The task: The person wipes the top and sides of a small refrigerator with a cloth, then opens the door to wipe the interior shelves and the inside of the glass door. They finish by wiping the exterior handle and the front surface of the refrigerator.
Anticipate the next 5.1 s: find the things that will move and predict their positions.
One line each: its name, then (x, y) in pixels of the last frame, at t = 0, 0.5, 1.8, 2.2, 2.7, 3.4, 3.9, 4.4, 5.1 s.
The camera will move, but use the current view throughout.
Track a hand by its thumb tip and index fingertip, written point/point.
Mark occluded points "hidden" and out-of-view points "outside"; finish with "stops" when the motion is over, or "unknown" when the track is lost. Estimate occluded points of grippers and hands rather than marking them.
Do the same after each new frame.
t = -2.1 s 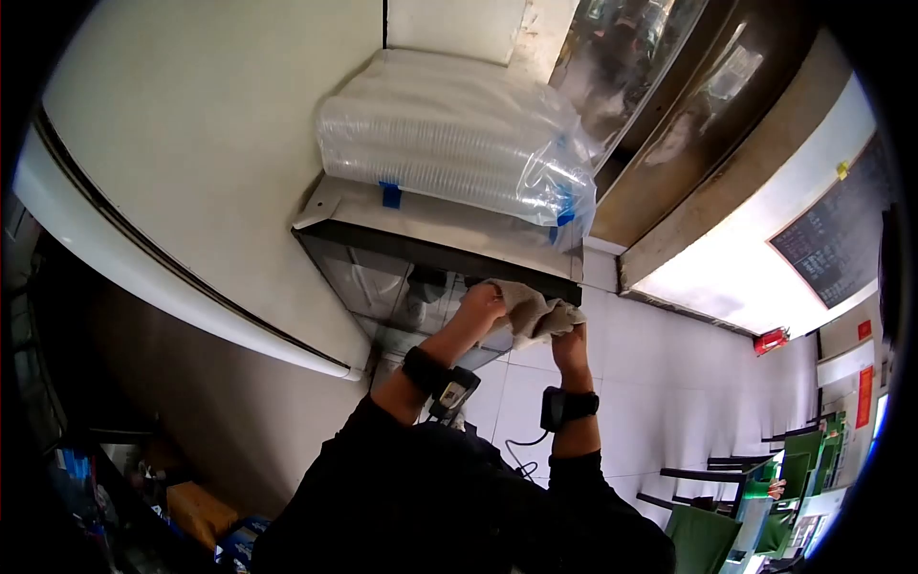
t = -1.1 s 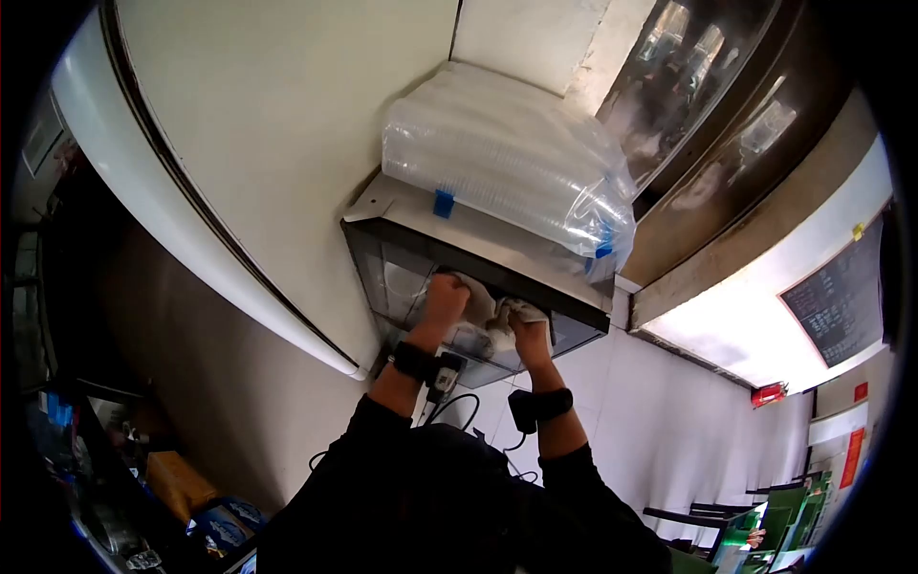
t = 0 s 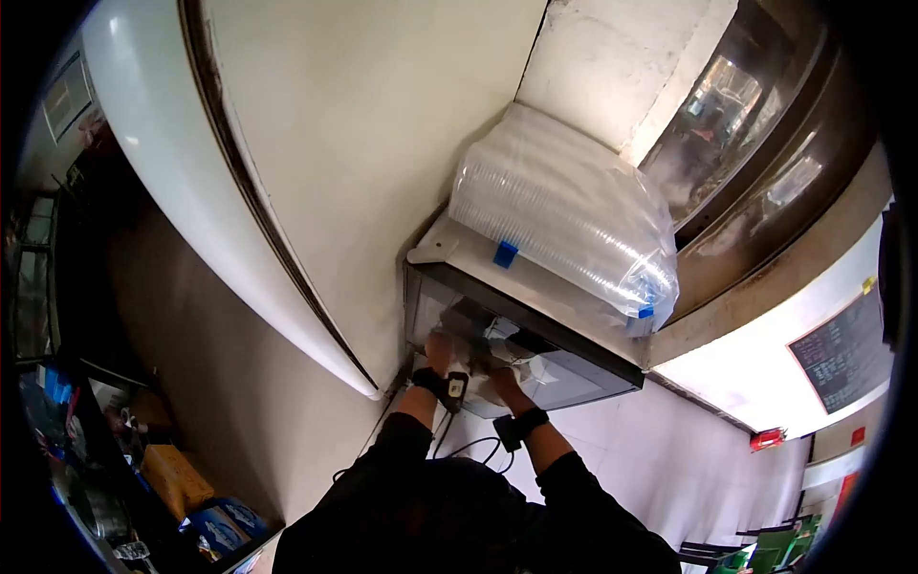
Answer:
beige cleaning cloth: (470, 354) (506, 346) (554, 366) (514, 357) (494, 352) (509, 368) (505, 374) (477, 346) (462, 352)
left hand: (449, 350)/(442, 350) (476, 316)/(476, 318) (526, 348)/(532, 346) (478, 344)/(478, 342) (458, 342)/(457, 338) (482, 348)/(491, 337) (476, 355)/(484, 343) (441, 315)/(443, 312) (432, 339)/(429, 332)
right hand: (480, 377)/(478, 359) (521, 349)/(517, 336) (575, 375)/(576, 363) (535, 367)/(531, 354) (521, 359)/(523, 352) (529, 370)/(532, 365) (520, 375)/(517, 363) (501, 358)/(499, 344) (472, 359)/(474, 351)

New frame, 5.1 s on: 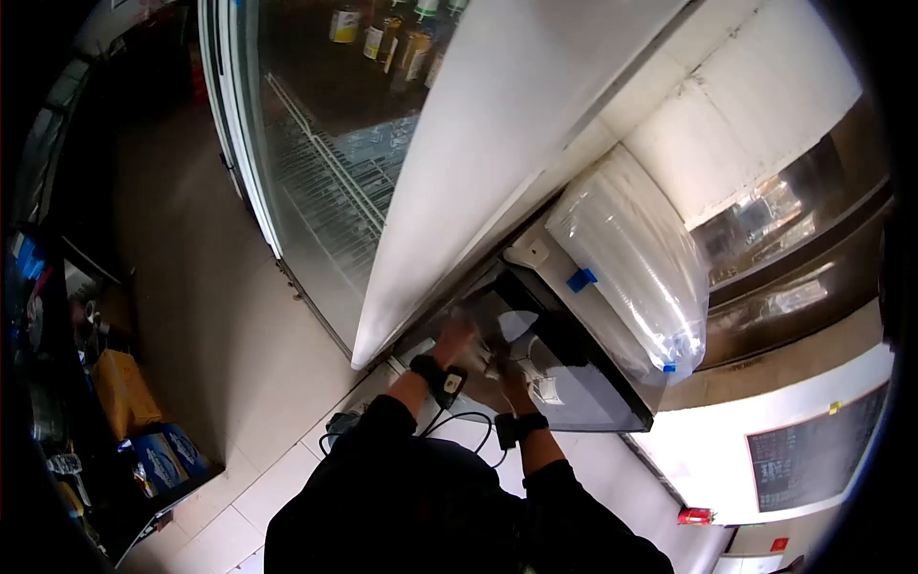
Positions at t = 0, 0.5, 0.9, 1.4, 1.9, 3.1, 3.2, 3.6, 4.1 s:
beige cleaning cloth: (492, 354) (507, 345) (579, 381) (551, 427) (537, 449) (574, 428) (571, 426) (549, 415) (556, 379)
left hand: (472, 335)/(470, 327) (486, 327)/(491, 320) (553, 362)/(549, 352) (534, 434)/(541, 419) (517, 441)/(520, 439) (572, 414)/(572, 405) (564, 412)/(565, 404) (551, 396)/(554, 391) (533, 342)/(537, 340)
right hand: (496, 364)/(498, 356) (518, 378)/(514, 361) (592, 402)/(588, 392) (559, 431)/(558, 421) (563, 452)/(556, 448) (587, 440)/(586, 430) (586, 439)/(584, 430) (563, 431)/(560, 426) (576, 411)/(583, 402)

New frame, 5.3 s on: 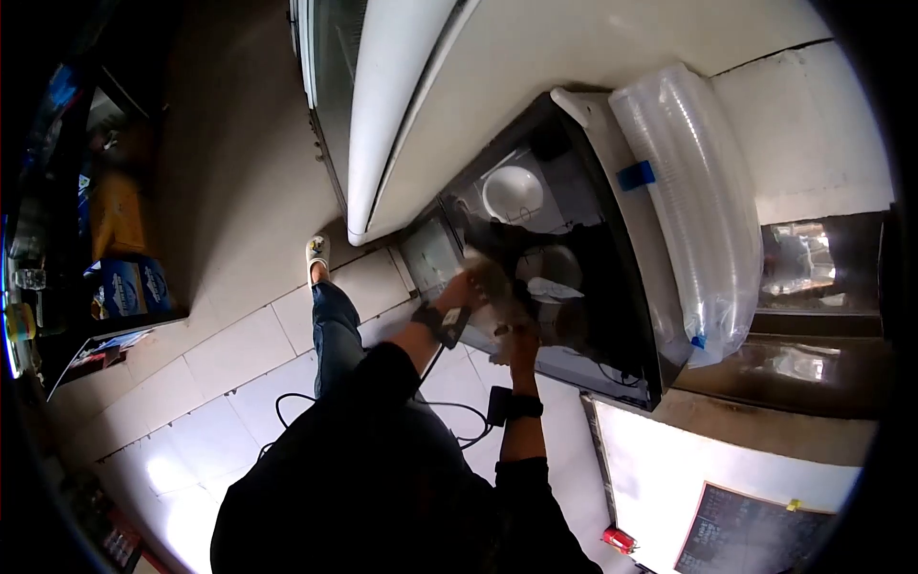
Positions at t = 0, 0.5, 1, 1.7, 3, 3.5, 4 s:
beige cleaning cloth: (498, 301) (504, 334) (523, 238) (601, 349) (571, 350) (580, 355) (578, 364)
left hand: (488, 288)/(490, 274) (494, 304)/(502, 297) (491, 191)/(506, 187) (599, 316)/(609, 310) (573, 333)/(572, 329) (578, 334)/(584, 334) (572, 345)/(579, 338)
right hand: (509, 328)/(511, 319) (519, 343)/(517, 334) (525, 277)/(535, 259) (607, 386)/(608, 377) (575, 379)/(570, 375) (583, 376)/(588, 367) (574, 390)/(583, 386)

